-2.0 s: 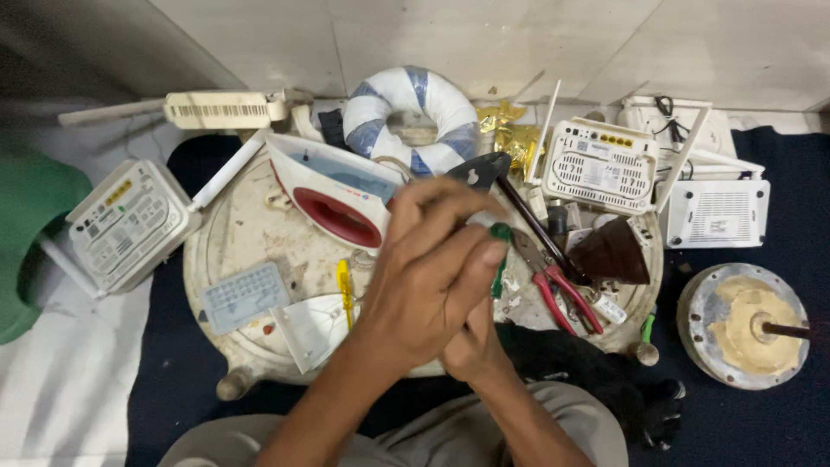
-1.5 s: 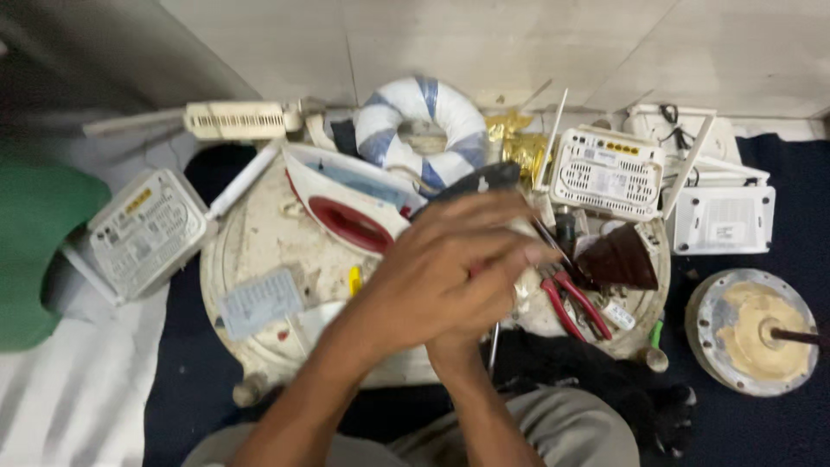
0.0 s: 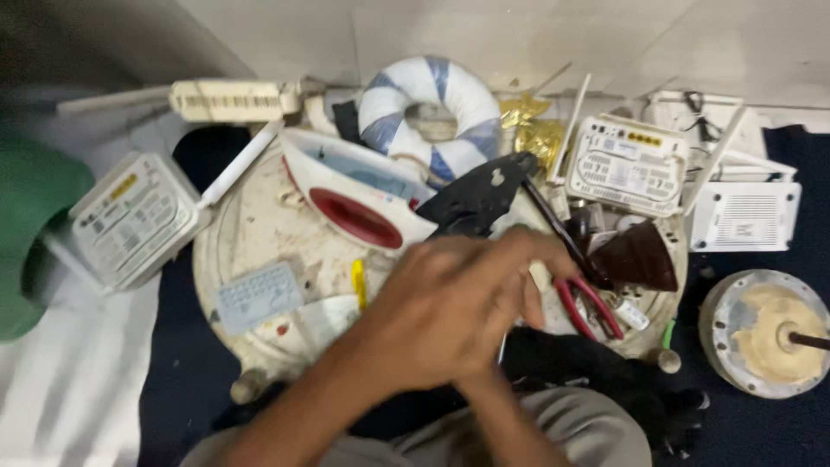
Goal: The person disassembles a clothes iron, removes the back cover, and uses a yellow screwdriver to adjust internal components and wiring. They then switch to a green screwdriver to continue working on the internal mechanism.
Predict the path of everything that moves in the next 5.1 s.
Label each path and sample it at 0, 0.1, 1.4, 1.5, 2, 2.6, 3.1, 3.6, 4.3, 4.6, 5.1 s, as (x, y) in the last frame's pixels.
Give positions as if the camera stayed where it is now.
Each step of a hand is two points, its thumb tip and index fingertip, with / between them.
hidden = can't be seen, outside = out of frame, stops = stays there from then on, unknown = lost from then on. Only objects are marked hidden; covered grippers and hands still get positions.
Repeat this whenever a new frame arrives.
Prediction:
red-handled screwdriver: hidden hidden (445, 255) (459, 257) (488, 252) (470, 255) (473, 255) (480, 255) (487, 259) (490, 263) (540, 260)
left hand: (513, 261)/(558, 248) (505, 267)/(547, 253) (481, 267)/(438, 242) (480, 273)/(452, 230) (481, 280)/(480, 223) (467, 295)/(478, 229) (490, 287)/(469, 240) (477, 294)/(480, 234) (476, 298)/(479, 243) (479, 297)/(476, 253) (483, 280)/(450, 225)
right hand: (415, 308)/(439, 262) (425, 302)/(444, 258) (445, 286)/(456, 254) (455, 282)/(459, 256) (473, 282)/(466, 265) (465, 287)/(464, 272) (462, 289)/(464, 270) (464, 292)/(465, 258) (466, 290)/(490, 234) (477, 307)/(482, 236) (497, 274)/(505, 264)

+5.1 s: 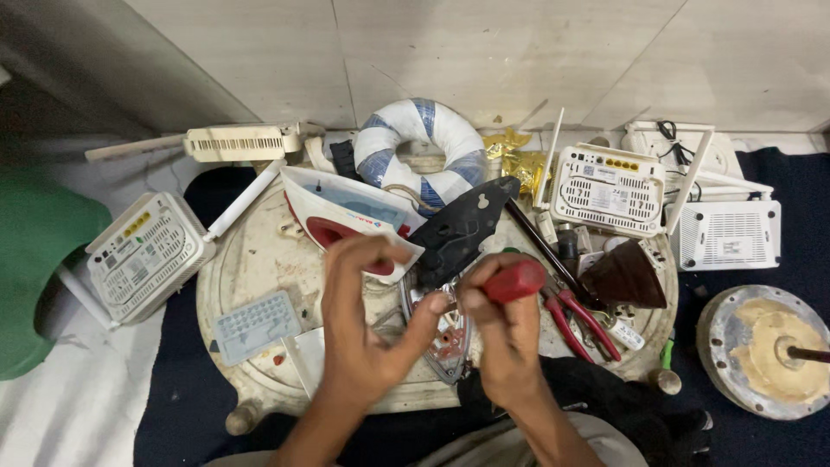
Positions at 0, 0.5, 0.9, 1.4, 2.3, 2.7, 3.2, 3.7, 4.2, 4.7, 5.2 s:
red-handled screwdriver: (506, 284) (484, 277) (459, 299) (437, 297) (471, 311) hidden hidden hidden (466, 275) (442, 272) (457, 276)
left hand: (445, 300)/(413, 251) (533, 302)/(492, 303) (497, 282)/(458, 295) (477, 300)/(450, 302) (528, 305)/(483, 314) (565, 336)/(558, 318) (507, 265)/(509, 311) (451, 250)/(472, 275) (511, 262)/(500, 289) (485, 244)/(464, 283) (481, 236)/(471, 275)
right hand: (468, 299)/(474, 289) (436, 298)/(451, 282) (423, 311)/(423, 294) (409, 327)/(438, 297) (430, 333)/(442, 310) (437, 329)/(446, 294) (415, 304)/(423, 289) (408, 302)/(431, 283) (408, 305)/(423, 287) (411, 295)/(429, 270) (414, 279)/(418, 277)

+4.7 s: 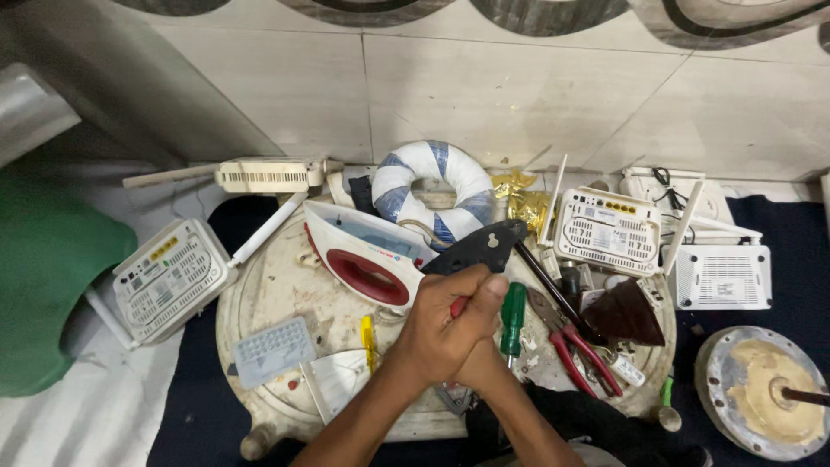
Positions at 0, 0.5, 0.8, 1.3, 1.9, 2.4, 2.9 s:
red-handled screwdriver: (459, 307) (473, 312) (478, 305) (476, 301) (471, 295) (481, 288) (474, 285)
left hand: (504, 286)/(482, 320) (501, 278)/(489, 313) (498, 277)/(490, 310) (527, 302)/(504, 330) (497, 273)/(491, 283) (528, 289)/(501, 305) (512, 277)/(480, 276)
right hand: (425, 327)/(444, 304) (430, 312)/(433, 310) (420, 330)/(426, 316) (428, 311)/(444, 288) (457, 302)/(450, 304) (423, 317)/(439, 288) (430, 326)/(440, 297)

